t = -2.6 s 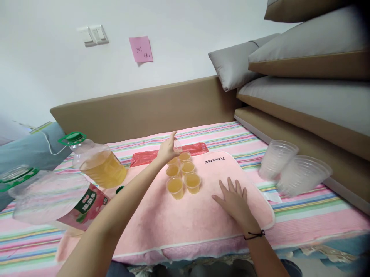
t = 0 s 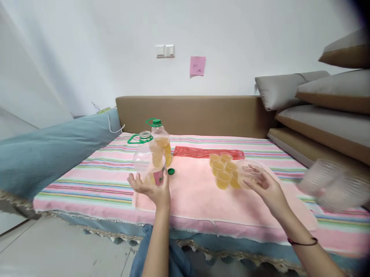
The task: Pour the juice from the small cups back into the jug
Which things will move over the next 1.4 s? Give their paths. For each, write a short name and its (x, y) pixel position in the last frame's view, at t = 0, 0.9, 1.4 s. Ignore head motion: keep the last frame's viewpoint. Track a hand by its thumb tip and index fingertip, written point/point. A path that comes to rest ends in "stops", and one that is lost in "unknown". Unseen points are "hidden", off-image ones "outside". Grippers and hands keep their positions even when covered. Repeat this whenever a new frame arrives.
open clear jug with green handle: (149, 162) (157, 167) (158, 167)
small clear plastic cup: (246, 175) (164, 129) (164, 128)
left hand: (166, 171)/(136, 174) (164, 179)/(138, 173) (165, 180)/(138, 173)
right hand: (244, 178)/(248, 166) (160, 138)/(161, 123) (163, 136)/(157, 122)

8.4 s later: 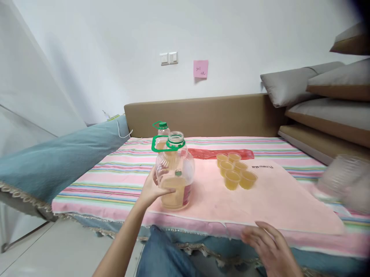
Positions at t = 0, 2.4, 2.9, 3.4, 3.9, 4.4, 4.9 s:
open clear jug with green handle: (175, 173) outside outside outside outside stops
small clear plastic cup: (248, 180) (248, 180) (250, 177) (255, 179) (291, 202) (310, 240) (311, 245)
right hand: (260, 237)/(254, 220) (270, 198)/(273, 183) (245, 180)/(249, 170) (250, 182)/(254, 171) (285, 208)/(285, 185) (305, 259)/(291, 210) (304, 270)/(290, 215)

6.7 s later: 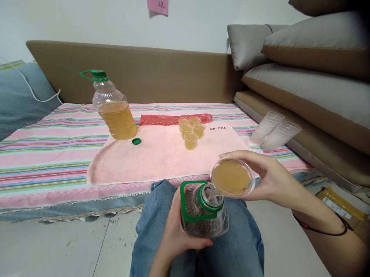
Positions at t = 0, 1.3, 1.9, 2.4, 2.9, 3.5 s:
small clear plastic cup: (232, 178) (231, 177) (229, 178) (227, 179) (226, 181) (222, 199)
right hand: (229, 192)/(221, 162) (228, 186)/(216, 161) (224, 190)/(214, 163) (225, 187)/(211, 167) (227, 183)/(207, 173) (225, 190)/(204, 204)

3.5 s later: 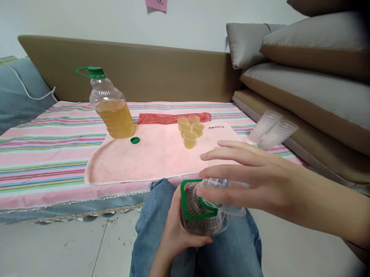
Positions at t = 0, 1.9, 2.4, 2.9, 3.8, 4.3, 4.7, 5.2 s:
open clear jug with green handle: (205, 210) hidden hidden (202, 205) (211, 203) (200, 202) stops
small clear plastic cup: (224, 196) (279, 128) (280, 127) hidden hidden hidden hidden hidden
right hand: (227, 188)/(206, 202) (257, 131)/(270, 131) (252, 139)/(256, 133) (233, 203)/(237, 156) (227, 240)/(232, 165) (199, 146)/(202, 138) (182, 142)/(188, 133) (188, 140)/(194, 131)

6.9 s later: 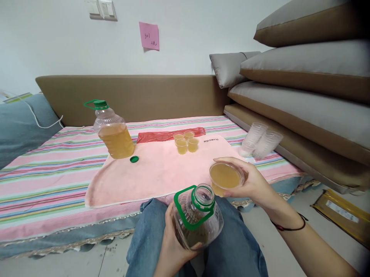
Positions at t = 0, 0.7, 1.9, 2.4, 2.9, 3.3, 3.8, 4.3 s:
small clear plastic cup: (225, 178) (222, 180) (220, 178) (220, 178) (219, 178) (219, 179) (218, 179) (216, 180)
right hand: (219, 195)/(215, 162) (214, 200)/(210, 165) (217, 191)/(209, 164) (217, 187)/(207, 164) (215, 187)/(204, 165) (214, 187)/(202, 164) (213, 186)/(201, 166) (211, 187)/(198, 170)

